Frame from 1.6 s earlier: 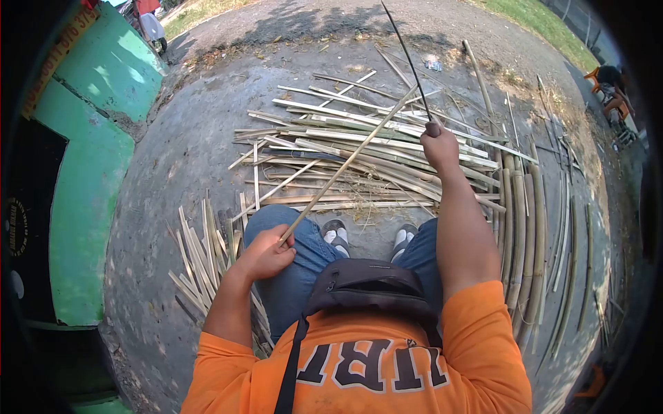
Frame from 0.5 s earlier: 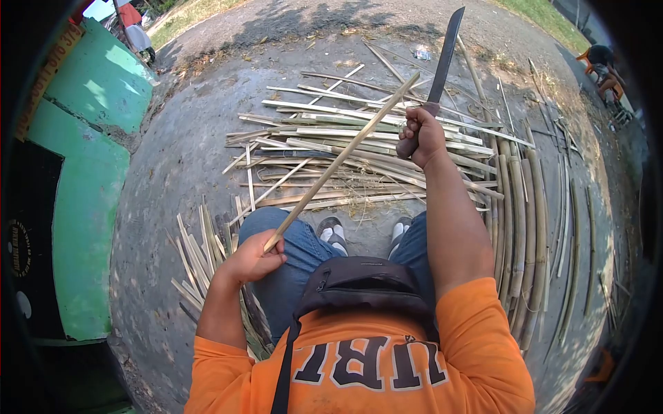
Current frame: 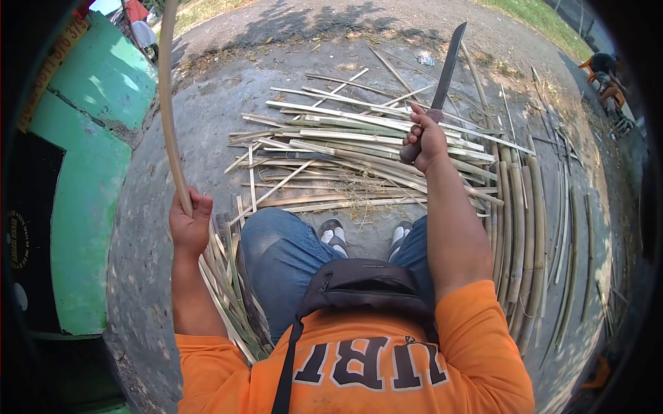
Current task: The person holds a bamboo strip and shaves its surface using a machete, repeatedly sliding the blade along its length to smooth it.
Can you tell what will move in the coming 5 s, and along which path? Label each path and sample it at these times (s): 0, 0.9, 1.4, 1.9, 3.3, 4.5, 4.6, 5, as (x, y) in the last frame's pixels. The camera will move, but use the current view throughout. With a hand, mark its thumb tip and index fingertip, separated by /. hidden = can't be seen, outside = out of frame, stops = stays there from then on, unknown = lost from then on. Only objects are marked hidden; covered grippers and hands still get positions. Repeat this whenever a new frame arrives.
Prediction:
machete: (440, 95) (399, 79) (426, 86) (417, 87) (276, 181) (272, 204) (273, 194) (269, 202)
long bamboo strip: (166, 93) (268, 141) (332, 152) (313, 171) (328, 124) (317, 127) stops
left hand: (207, 196)/(198, 197) (226, 152)/(239, 134) (334, 229)/(330, 202) (231, 234)/(215, 202) (304, 232)/(287, 227) stops
right hand: (412, 114)/(410, 106) (365, 127)/(363, 105) (387, 120)/(380, 107) (386, 123)/(375, 114) (344, 189)/(341, 182) (335, 198)/(334, 192) (340, 192)/(339, 186) (333, 194)/(332, 188)

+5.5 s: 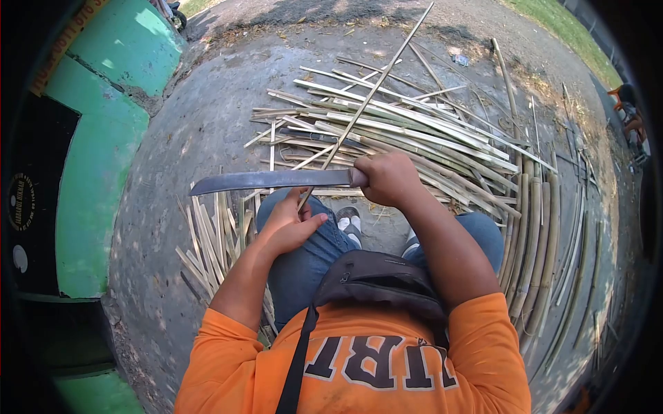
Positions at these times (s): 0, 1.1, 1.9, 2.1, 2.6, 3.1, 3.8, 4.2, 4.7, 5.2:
machete: (298, 178) (305, 162) (333, 111) (331, 119) (325, 153) (326, 138) (327, 135) (302, 183) (311, 168) (357, 99)
left hand: (324, 217)/(311, 201) (322, 227)/(313, 205) (320, 227)/(308, 207) (321, 227)/(310, 207) (323, 222)/(310, 203) (322, 224)/(310, 206) (319, 223)/(308, 206) (323, 215)/(310, 207) (312, 204)/(308, 202) (315, 210)/(308, 205)
right hand: (367, 181)/(367, 173) (374, 172)/(374, 166) (397, 147)/(399, 147) (396, 152)/(398, 150) (395, 171)/(392, 165) (391, 159)/(391, 157) (391, 161)/(391, 157) (375, 186)/(372, 180) (381, 176)/(383, 173) (408, 136)/(410, 139)

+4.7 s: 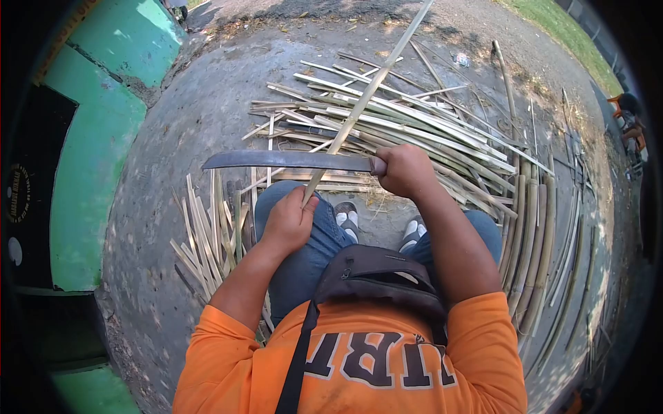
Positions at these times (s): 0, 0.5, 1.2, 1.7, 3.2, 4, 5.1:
machete: (313, 160) (362, 93) (312, 169) (305, 167) (315, 145) (299, 178) (324, 137)
right hand: (383, 171)/(385, 168) (411, 132)/(413, 136) (383, 175)/(383, 170) (376, 178)/(376, 173) (382, 169)/(379, 163) (373, 180)/(369, 175) (384, 163)/(388, 164)

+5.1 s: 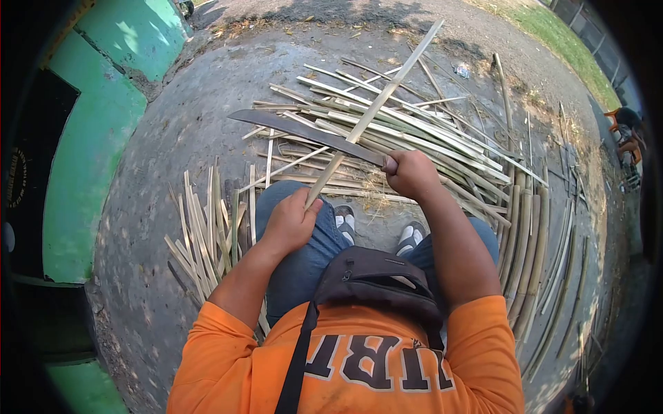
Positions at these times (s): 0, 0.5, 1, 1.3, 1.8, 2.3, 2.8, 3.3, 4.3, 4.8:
machete: (329, 139) (303, 174) (312, 170) (372, 97) (299, 173) (374, 93) (306, 152) (304, 163) (302, 172) (315, 131)
right hand: (387, 167)/(390, 168) (368, 186)/(370, 182) (377, 174)/(380, 171) (403, 149)/(406, 148) (364, 181)/(365, 177) (397, 144)/(399, 144) (371, 167)/(371, 165) (369, 171)/(371, 169) (367, 171)/(372, 169) (373, 164)/(378, 162)

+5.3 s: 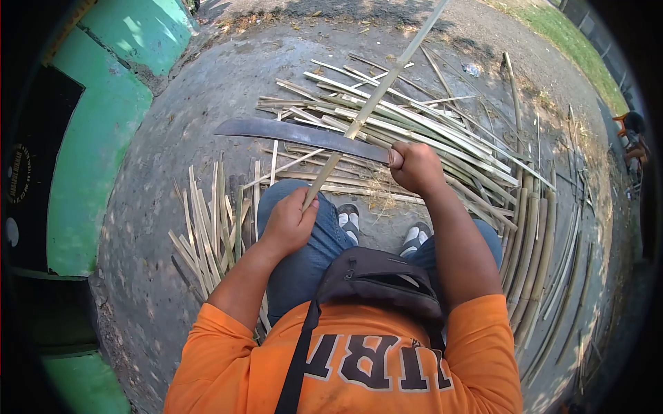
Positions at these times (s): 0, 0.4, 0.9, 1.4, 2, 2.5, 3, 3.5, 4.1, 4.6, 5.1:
machete: (326, 140) (304, 179) (336, 120) (303, 164) (305, 162) (301, 171) (306, 167) (301, 170) (296, 175) (302, 187) (307, 185)
long bamboo strip: (369, 107) (367, 109) (367, 109) (375, 124) (353, 108) (343, 119) (337, 117) (341, 117) (307, 123) (343, 138) (339, 174)
left hand: (315, 201)/(313, 196) (319, 198)/(314, 194) (320, 197)/(313, 197) (315, 212)/(308, 214) (306, 206)/(305, 180) (291, 227)/(288, 202) (295, 225)/(288, 203) (301, 228)/(287, 224) (273, 236)/(265, 232) (288, 251)/(274, 233) (272, 263)/(252, 251)
right hand: (389, 157)/(396, 158) (372, 180)/(375, 176) (390, 154)/(395, 151) (380, 173)/(382, 168) (380, 171)/(379, 163) (375, 176)/(375, 167) (381, 179)/(377, 170) (374, 177)/(373, 167) (379, 176)/(378, 164) (368, 190)/(361, 169) (367, 192)/(359, 167)

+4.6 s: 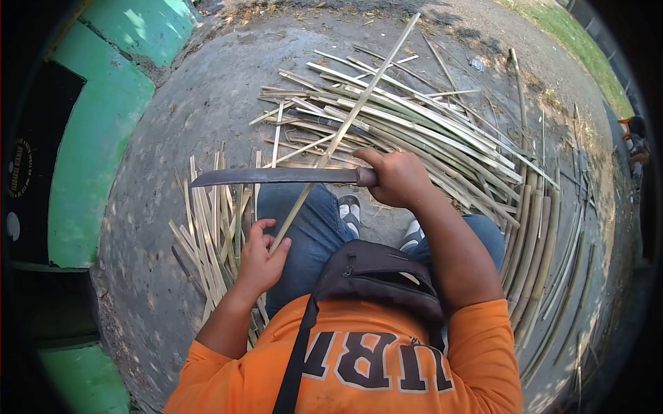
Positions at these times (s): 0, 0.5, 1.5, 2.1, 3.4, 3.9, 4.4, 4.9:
machete: (300, 176) (306, 175) (305, 165) (293, 175) (301, 174) (299, 189) (313, 147) (314, 174)
long bamboo strip: (344, 127) (339, 164) (344, 135) (320, 128) (320, 132) (327, 128) (333, 128) (335, 129)
left hand: (286, 242)/(271, 223) (269, 253)/(249, 241) (280, 256)/(272, 266) stops
right hand: (368, 180)/(361, 159) (367, 183)/(360, 157) (374, 172)/(377, 164) (363, 175)/(370, 170) (372, 172)/(376, 165) (367, 182)/(372, 177) (381, 164)/(386, 162) (382, 173)/(387, 170)

